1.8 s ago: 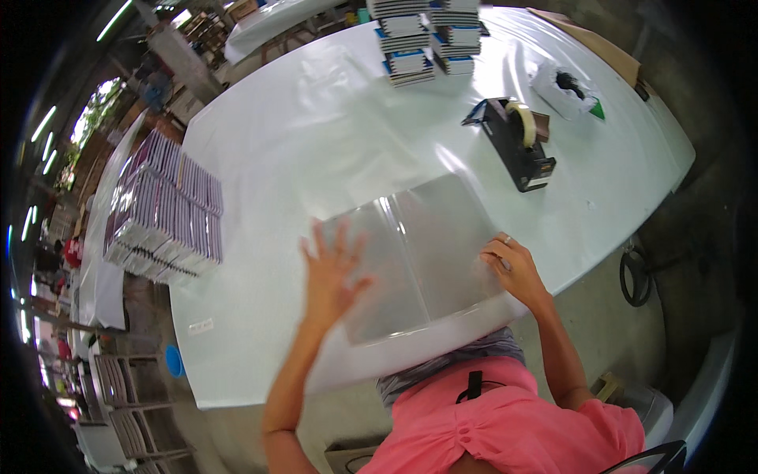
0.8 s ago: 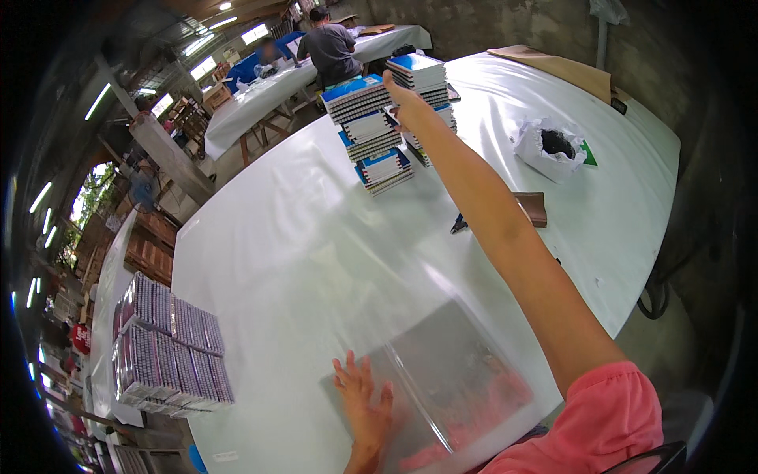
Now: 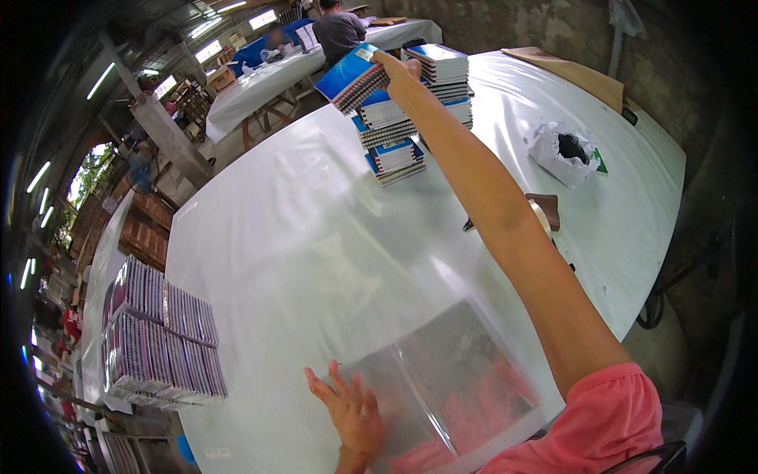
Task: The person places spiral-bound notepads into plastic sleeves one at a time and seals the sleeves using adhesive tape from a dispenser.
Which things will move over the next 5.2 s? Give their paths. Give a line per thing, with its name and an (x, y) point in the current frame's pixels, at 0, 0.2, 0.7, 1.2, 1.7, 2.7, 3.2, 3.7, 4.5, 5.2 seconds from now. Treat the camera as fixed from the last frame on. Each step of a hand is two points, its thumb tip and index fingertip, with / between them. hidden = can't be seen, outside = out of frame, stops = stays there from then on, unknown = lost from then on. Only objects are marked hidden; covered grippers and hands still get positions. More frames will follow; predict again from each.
stack of blue spiral notepads: (353, 78) (300, 112) (417, 428) (430, 421) (425, 414) (416, 399) stops
left hand: (362, 390)/(349, 365) (328, 364)/(247, 328) (433, 449)/(364, 375) (438, 429)/(375, 377) (420, 432)/(390, 398) (388, 420)/(368, 399) (378, 445)/(372, 424) (376, 446)/(368, 424) (376, 420)/(342, 395) (428, 396)/(367, 375)
right hand: (373, 57)/(388, 64) (326, 87)/(335, 69) (458, 431)/(424, 398) (440, 441)/(437, 381) (440, 428)/(434, 369) (456, 387)/(456, 381) (502, 360)/(509, 354) (503, 362)/(509, 354) (461, 412)/(458, 404) (469, 430)/(448, 426)

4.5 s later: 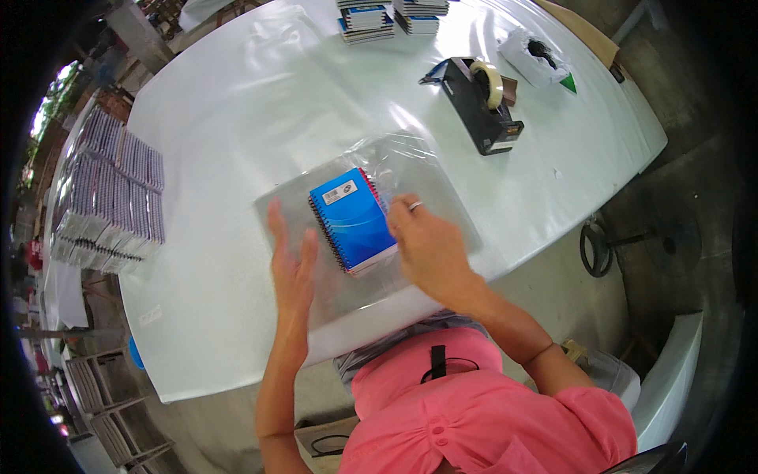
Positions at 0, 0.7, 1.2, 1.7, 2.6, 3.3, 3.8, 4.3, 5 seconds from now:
clear plastic wrapping sheet: (367, 216) (355, 224) (351, 230) (357, 229) (345, 229) (340, 228) (356, 224) stops
left hand: (308, 231)/(278, 204) (367, 220)/(307, 192) (363, 223)/(306, 196) (352, 218)/(309, 192) (321, 287)/(308, 256) (361, 308)/(346, 253) (334, 294)/(357, 253) (326, 187)/(342, 153) (318, 227)/(280, 199)
right hand: (400, 235)/(397, 221) (407, 257)/(385, 247) (323, 164)/(327, 158) (400, 246)/(388, 242) (386, 244)/(368, 245) (350, 242)/(362, 238) (348, 241)/(364, 241) (351, 242)/(363, 236) (347, 242)/(366, 241)

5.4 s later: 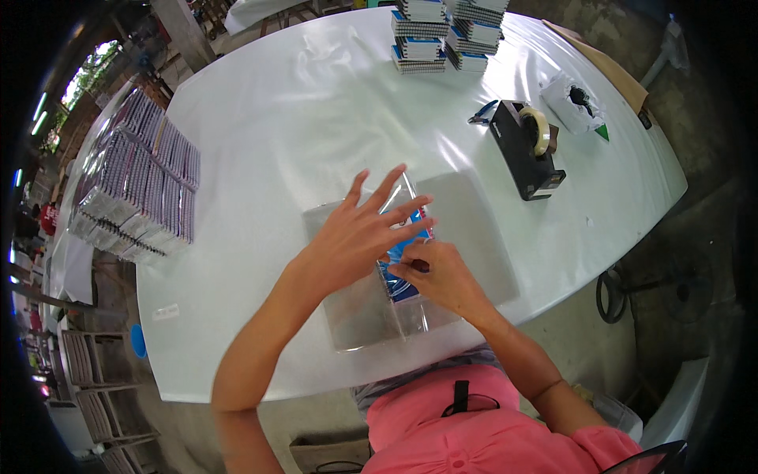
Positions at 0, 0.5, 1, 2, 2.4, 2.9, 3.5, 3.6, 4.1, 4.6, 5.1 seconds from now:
stack of blue spiral notepads: (404, 251) (403, 250) (409, 255) (404, 255) (402, 248) (400, 251) (404, 254) (403, 256) (403, 250) (409, 261) (415, 262)
clear plastic wrapping sheet: (402, 255) (403, 254) (413, 260) (405, 262) (404, 256) (401, 260) (405, 262) (404, 264) (403, 253) (409, 261) (414, 265)
piece of clear tape: hidden hidden hidden hidden hidden (546, 192) (403, 243) (401, 246) hidden hidden hidden
left hand: (382, 252)/(427, 224) (377, 254)/(410, 244) (386, 250)/(419, 231) (386, 242)/(423, 181) (386, 237)/(423, 172) (382, 241)/(414, 169) (393, 243)/(417, 165) (392, 244)/(416, 166) (366, 230)/(340, 213) (387, 293)/(355, 244) (399, 308)/(379, 265)
right hand: (393, 271)/(405, 269) (392, 273)/(401, 272) (451, 271)/(418, 264) (477, 232)/(458, 221) (542, 157)/(541, 163) (551, 193)/(560, 193) (403, 258)/(422, 241) (404, 261)/(415, 240) (406, 250)/(430, 237) (423, 293)/(440, 216) (442, 290)/(439, 251)

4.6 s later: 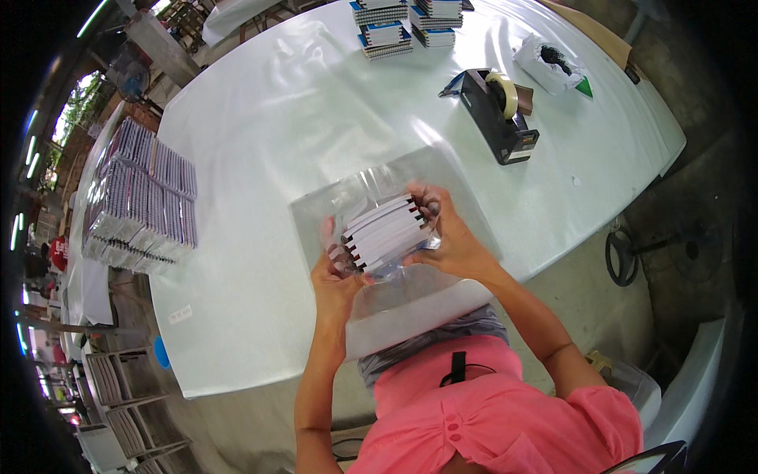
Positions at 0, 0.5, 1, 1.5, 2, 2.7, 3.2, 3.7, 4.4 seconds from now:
left hand: (369, 268)/(336, 226) (377, 279)/(354, 241) (377, 265)/(374, 234) (375, 250)/(372, 227) (371, 225)/(347, 182) (368, 242)/(386, 217) (370, 270)/(384, 218) (369, 262)/(383, 216) (369, 262)/(386, 215)
right hand: (400, 263)/(407, 189) (416, 259)/(406, 222) (400, 258)/(398, 232) (398, 234)/(397, 222) (393, 219)/(393, 198) (405, 238)/(383, 218) (418, 249)/(400, 232) (515, 122)/(516, 125) (445, 213)/(446, 224)

